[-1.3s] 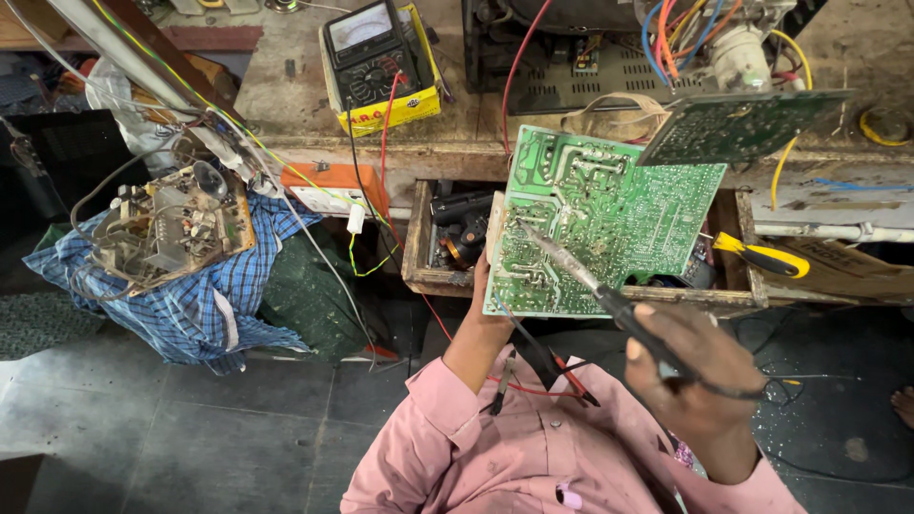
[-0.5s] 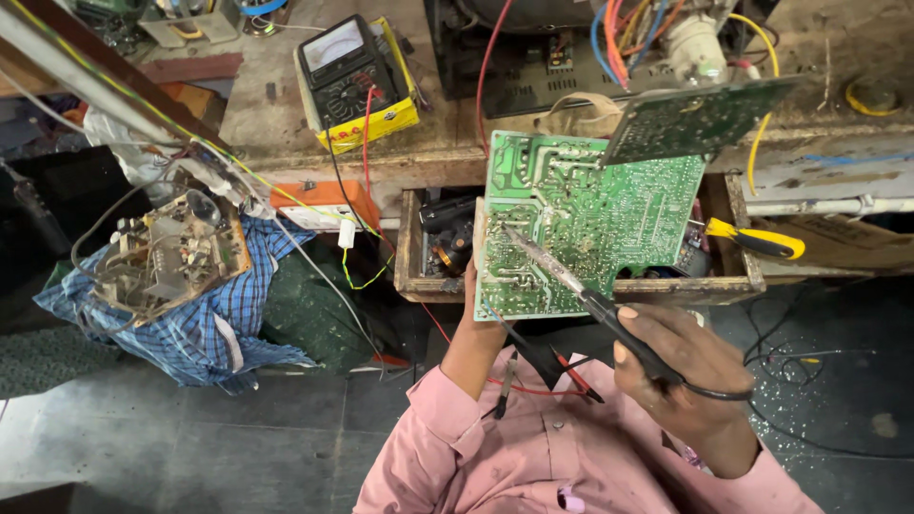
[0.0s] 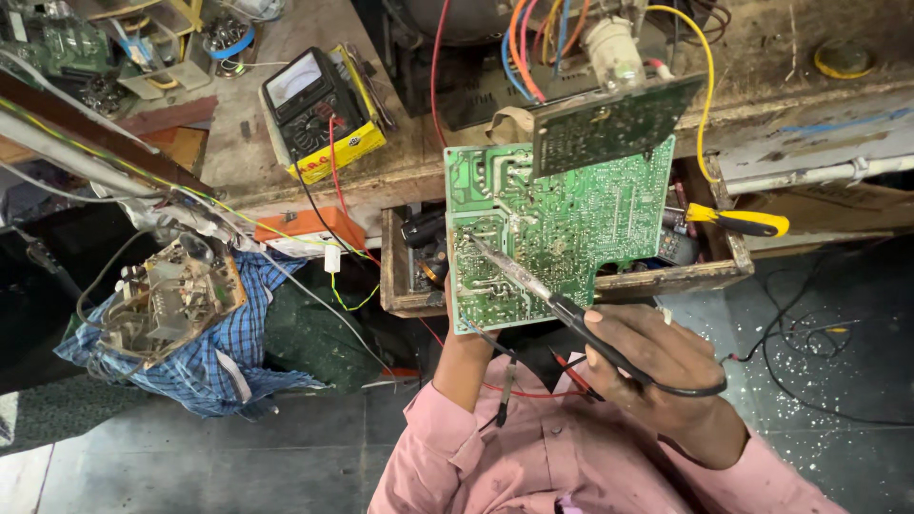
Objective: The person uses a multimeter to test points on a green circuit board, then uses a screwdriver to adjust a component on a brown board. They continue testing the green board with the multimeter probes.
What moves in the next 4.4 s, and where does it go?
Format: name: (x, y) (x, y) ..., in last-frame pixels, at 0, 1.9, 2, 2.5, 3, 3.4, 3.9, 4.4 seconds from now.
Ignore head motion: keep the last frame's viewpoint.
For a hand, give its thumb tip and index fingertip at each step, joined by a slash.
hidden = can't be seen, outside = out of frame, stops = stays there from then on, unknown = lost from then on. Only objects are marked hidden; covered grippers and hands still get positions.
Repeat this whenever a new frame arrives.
small black component with metal legs: hidden (440, 223) (445, 220) (418, 141) hidden hidden hidden hidden
red multimeter probe: (574, 377) (574, 377) (574, 377) (574, 377) (574, 377) (574, 377) (584, 397) (596, 424)
left hand: (471, 254)/(483, 228) (428, 245)/(424, 234) (431, 237)/(424, 219) (401, 143)/(395, 118) (386, 193)/(381, 208) (515, 502)/(494, 490) (471, 445)/(450, 419) (487, 422)/(501, 385)

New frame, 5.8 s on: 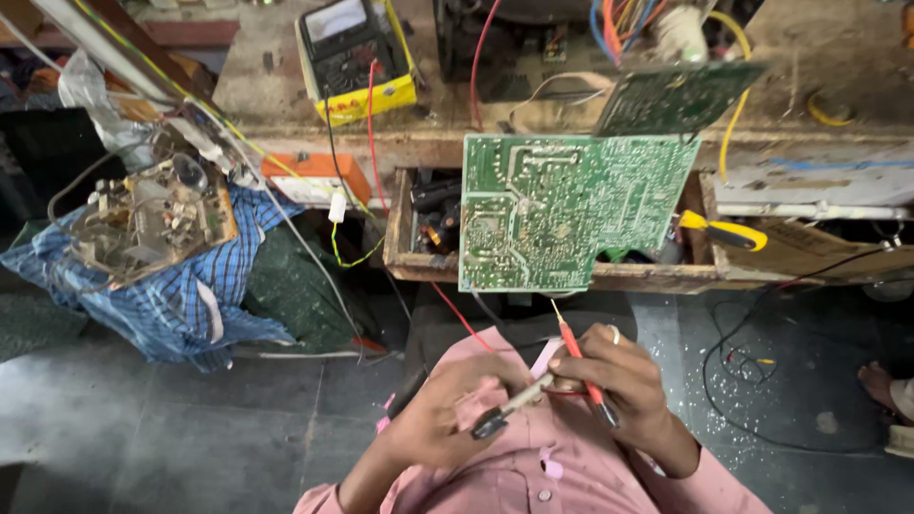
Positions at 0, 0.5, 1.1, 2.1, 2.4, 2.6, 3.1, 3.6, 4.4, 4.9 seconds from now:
red multimeter probe: (583, 364) (560, 290) (526, 296) (518, 300) (517, 298) (516, 298) (521, 301) (519, 304) (520, 305) (530, 303)
black and grey multimeter probe: (514, 404) (408, 314) (431, 316) (434, 311) (434, 310) (433, 309) (427, 306) (427, 303) (425, 301) (432, 301)
left hand: (504, 417)/(520, 382) (447, 280)/(443, 263) (465, 288)/(454, 274) (464, 287)/(457, 276) (464, 284)/(456, 273) (463, 284)/(455, 273) (461, 279)/(452, 269) (460, 278)/(453, 268) (460, 277)/(451, 265) (468, 273)/(458, 261)
right hand: (550, 388)/(554, 360) (538, 300)/(536, 261) (504, 286)/(499, 271) (494, 286)/(489, 269) (494, 282)/(489, 267) (493, 282)/(488, 266) (494, 289)/(490, 273) (494, 290)/(488, 274) (493, 288)/(488, 274) (505, 283)/(501, 271)

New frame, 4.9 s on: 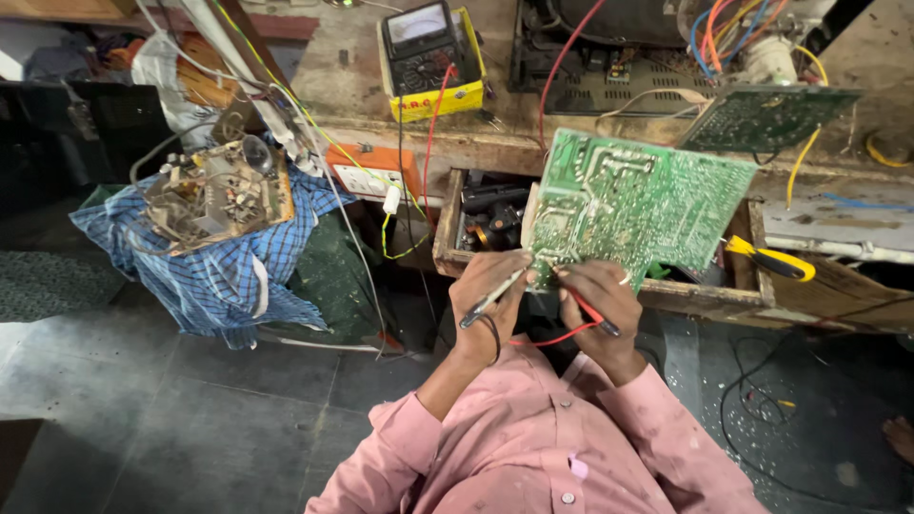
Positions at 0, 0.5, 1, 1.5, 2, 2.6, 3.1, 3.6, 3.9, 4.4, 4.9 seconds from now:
green circuit board: (637, 208) (642, 188) stops
red multimeter probe: (588, 308) (596, 291) (609, 300) (605, 278) (588, 274) stops
black and grey multimeter probe: (491, 297) (476, 251) (438, 91) (437, 158) (500, 280) (497, 276) (489, 272) (493, 268) stops
left hand: (533, 272)/(525, 260) (516, 220)/(513, 208) (433, 47)/(421, 36) (451, 100)/(449, 72) (539, 256)/(529, 243) (532, 251)/(527, 238) (531, 249)/(523, 234) (533, 245)/(526, 230) stops
right hand: (565, 286)/(565, 273) (572, 262)/(572, 246) (585, 273)/(585, 255) (585, 259)/(591, 244) (565, 256)/(570, 241) (561, 254)/(564, 239) stops

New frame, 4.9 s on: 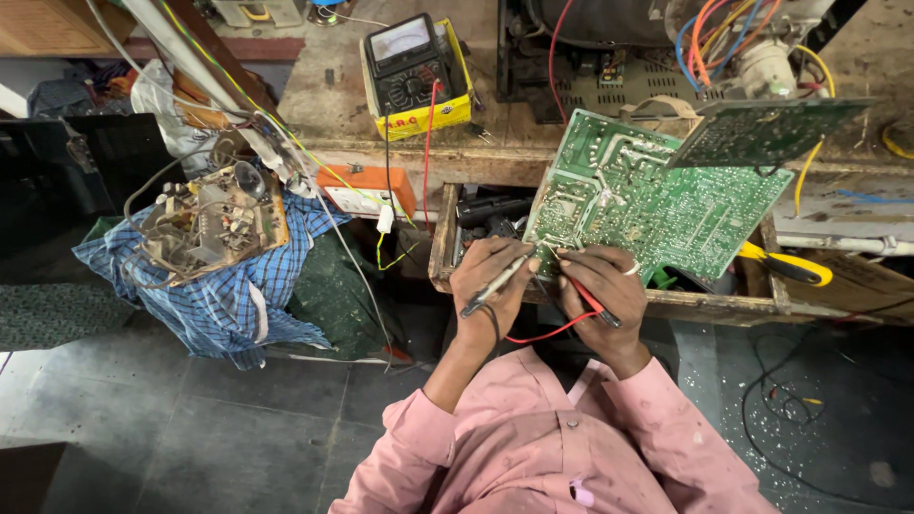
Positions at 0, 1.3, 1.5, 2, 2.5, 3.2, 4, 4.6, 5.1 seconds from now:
red multimeter probe: (588, 296) (593, 290) (597, 291) (598, 285) (598, 264) (592, 262) (587, 259) stops
black and grey multimeter probe: (494, 284) (398, 90) (367, 67) (476, 280) (499, 281) stops
left hand: (535, 260)/(526, 245) (417, 61)/(436, 60) (384, 27)/(389, 5) (506, 253)/(495, 239) (535, 254)/(525, 236) stops
right hand: (563, 274)/(564, 261) (567, 265)/(569, 254) (569, 265)/(571, 253) (569, 266)/(575, 254) (566, 246)/(569, 236) (561, 246)/(566, 237) (559, 245)/(561, 234) stops

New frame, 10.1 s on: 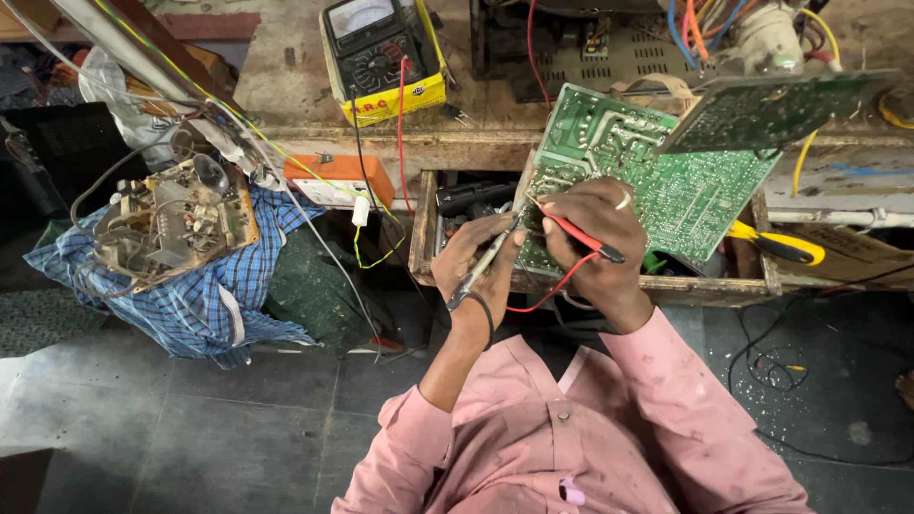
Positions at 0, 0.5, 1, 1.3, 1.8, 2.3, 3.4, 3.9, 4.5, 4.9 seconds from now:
red multimeter probe: (578, 233) (587, 233) (584, 232) (580, 232) (581, 230) (580, 229) (605, 230) (583, 235) (591, 232) (640, 257)
right hand: (546, 223)/(547, 209) (550, 216)/(556, 202) (549, 215)/(555, 200) (546, 215)/(552, 201) (550, 208)/(554, 194) (548, 214)/(551, 201) (564, 213)/(570, 199) (547, 219)/(552, 206) (559, 211)/(566, 198) (605, 233)/(615, 226)

